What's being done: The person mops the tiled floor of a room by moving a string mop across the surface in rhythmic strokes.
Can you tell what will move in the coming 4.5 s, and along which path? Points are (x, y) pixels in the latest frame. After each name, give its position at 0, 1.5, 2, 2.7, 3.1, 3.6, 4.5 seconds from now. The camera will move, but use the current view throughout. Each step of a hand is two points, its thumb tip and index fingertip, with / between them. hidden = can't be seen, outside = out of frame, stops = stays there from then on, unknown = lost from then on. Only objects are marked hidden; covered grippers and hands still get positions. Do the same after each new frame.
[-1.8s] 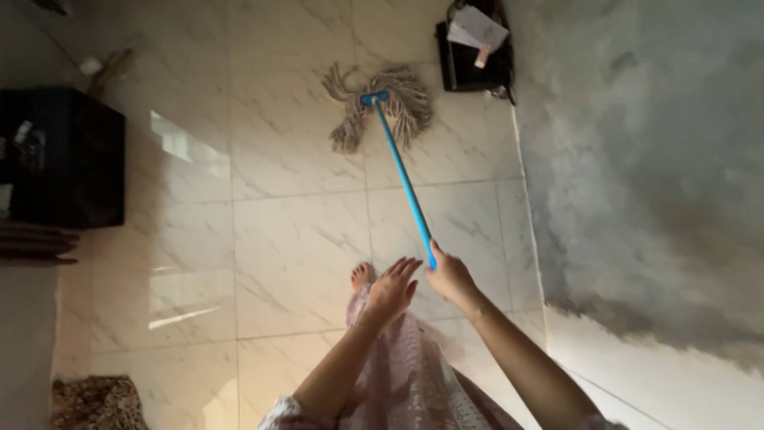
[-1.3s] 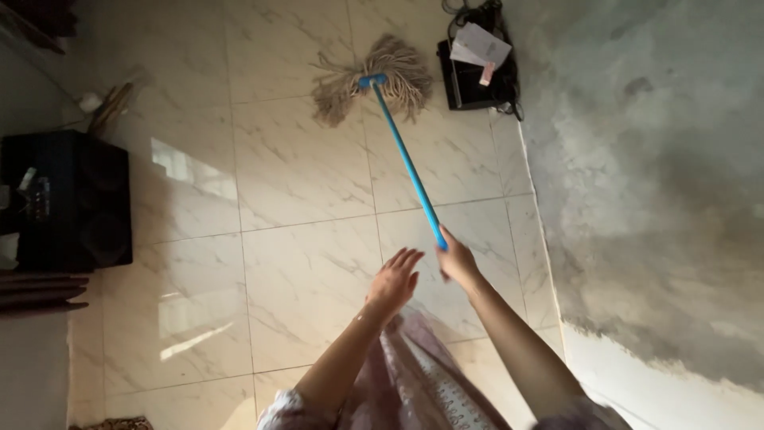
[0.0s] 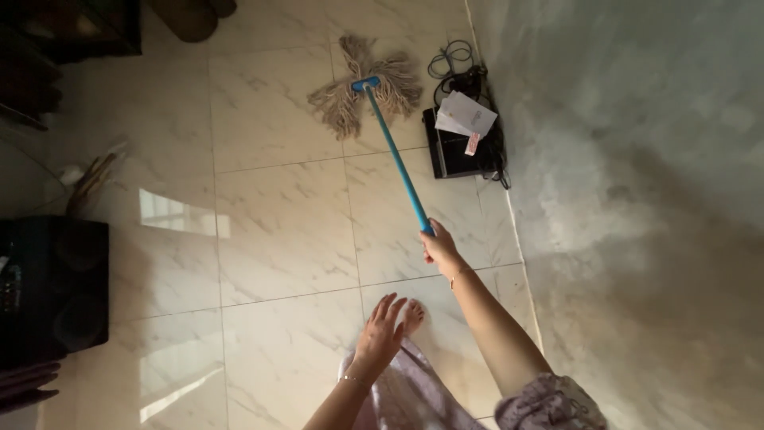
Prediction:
string mop with blue handle: (390, 141) (370, 41) (334, 56) outside outside outside outside
left hand: (401, 325)/(403, 298) (338, 165)/(341, 146) (322, 143)/(329, 128) (335, 68)/(336, 47) (330, 29)/(331, 15) (345, 1)/(352, 5) (400, 51)/(410, 27)
right hand: (422, 236)/(424, 226) (369, 134)/(374, 140) (282, 158)/(285, 161) outside/(404, 2) (355, 42)/(356, 44) (319, 14)/(320, 15) (431, 68)/(440, 60)

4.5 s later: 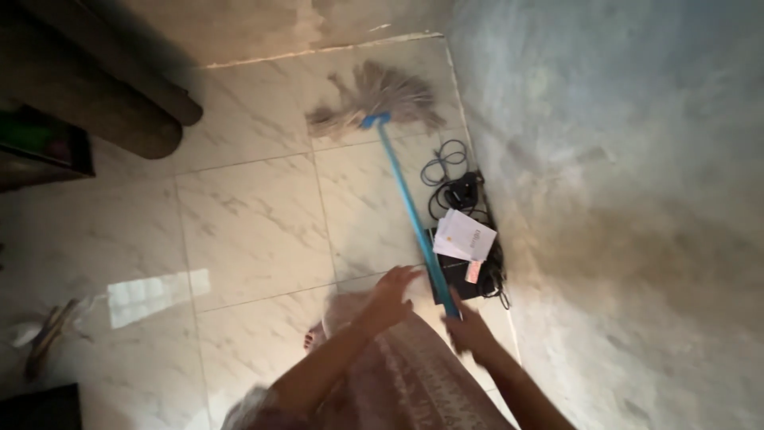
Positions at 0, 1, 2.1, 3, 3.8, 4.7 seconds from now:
string mop with blue handle: (402, 185) (300, 136) (271, 178) (327, 237) (152, 245) (135, 246)
left hand: (410, 302)/(419, 274) (355, 311)/(346, 282) (333, 264)/(330, 241) (437, 245)/(429, 224) (304, 277)/(280, 262) (257, 259)/(238, 243)
right hand: (445, 318)/(452, 289) (355, 223)/(356, 201) (365, 248)/(359, 227) (498, 245)/(473, 226) (276, 249)/(263, 238) (267, 239)/(255, 227)

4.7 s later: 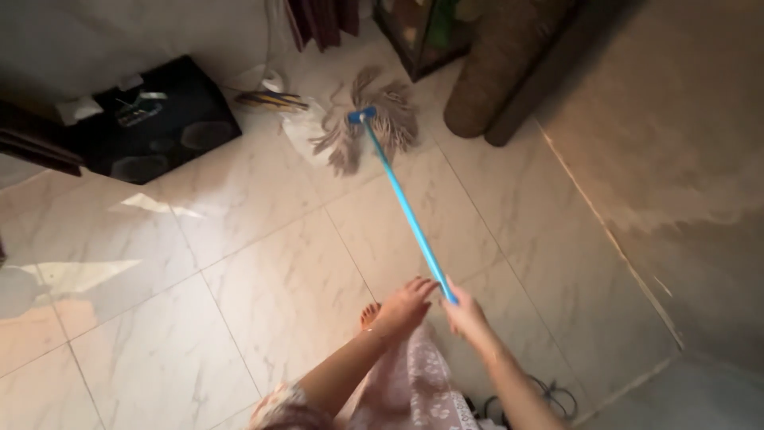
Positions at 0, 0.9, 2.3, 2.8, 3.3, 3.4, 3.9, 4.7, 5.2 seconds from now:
string mop with blue handle: (395, 185) (387, 212) (349, 215) (355, 244) (341, 134) (338, 132) (394, 238) (380, 181) (394, 244)
left hand: (428, 310)/(437, 287) (434, 321)/(440, 312) (392, 297)/(395, 284) (390, 330)/(386, 325) (379, 297)/(376, 282) (369, 295)/(367, 278) (444, 316)/(447, 294) (396, 262)/(397, 250) (438, 347)/(429, 344)
right hand: (442, 301)/(444, 279) (443, 353)/(449, 321) (383, 325)/(384, 291) (383, 372)/(386, 361) (376, 219)/(377, 210) (372, 213)/(374, 208) (445, 371)/(449, 365) (375, 309)/(380, 303) (415, 414)/(419, 406)

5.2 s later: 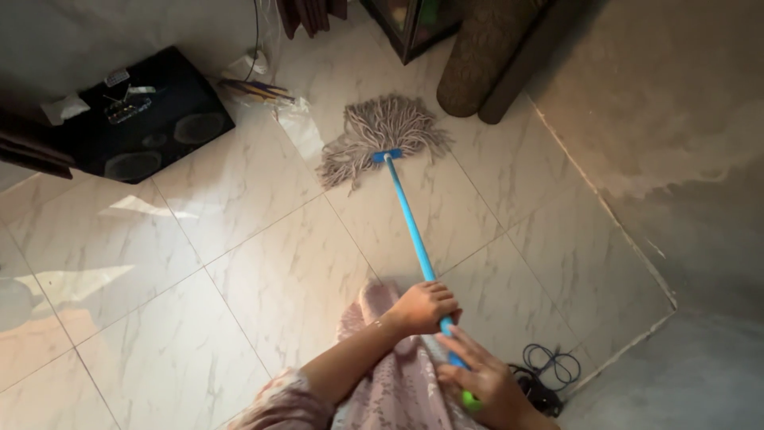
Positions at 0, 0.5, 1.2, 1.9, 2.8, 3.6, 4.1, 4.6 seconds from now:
string mop with blue handle: (408, 217) (384, 125) (398, 157) (417, 187) (425, 324) (414, 371) (355, 345) (232, 268)
left hand: (456, 314)/(447, 311) (397, 234)/(403, 210) (405, 263)/(413, 235) (436, 243)/(431, 236) (476, 351)/(476, 347) (471, 396)/(468, 387) (407, 355)/(407, 350) (291, 305)/(288, 294)
right hand: (444, 373)/(447, 365) (412, 225)/(408, 217) (438, 264)/(438, 255) (433, 302)/(430, 291) outside outside outside (277, 390)/(276, 382)

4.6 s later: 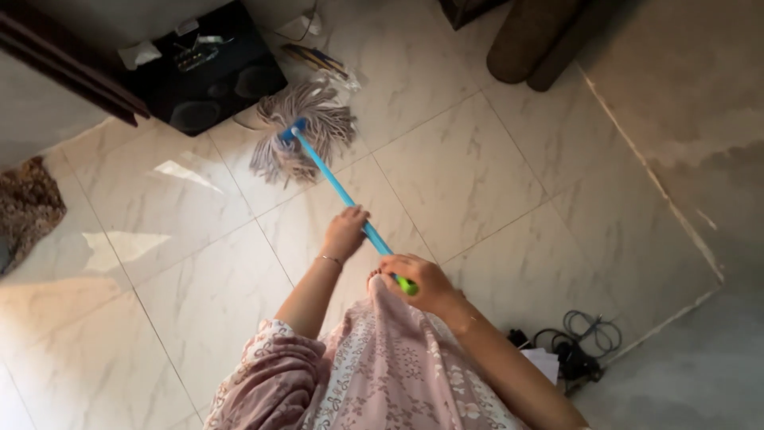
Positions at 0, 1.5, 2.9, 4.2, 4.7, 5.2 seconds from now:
string mop with blue handle: (331, 178) (473, 221) (514, 217) (568, 279) (560, 331) (670, 309)
left hand: (370, 230)/(368, 219) (483, 290)/(483, 284) (491, 299)/(489, 289) (499, 330)/(510, 323) (499, 402)/(493, 386) (595, 331)/(598, 324)
right hand: (385, 277)/(385, 270) (481, 344)/(488, 338) (489, 334)/(499, 327) (502, 349)/(507, 350) outside (601, 339)/(614, 350)

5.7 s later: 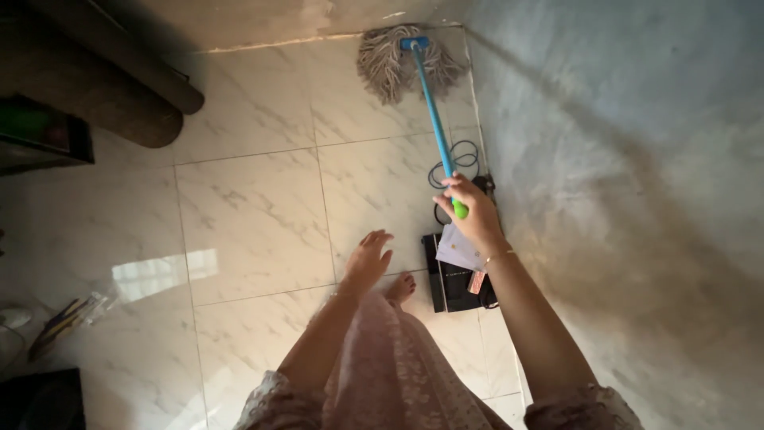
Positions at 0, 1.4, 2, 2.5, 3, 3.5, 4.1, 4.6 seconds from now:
string mop with blue handle: (430, 102) (344, 349) outside outside outside outside outside outside
left hand: (390, 250)/(392, 234) (371, 390)/(364, 385) outside outside outside outside outside outside
right hand: (437, 199)/(449, 197) outside outside outside outside outside outside outside

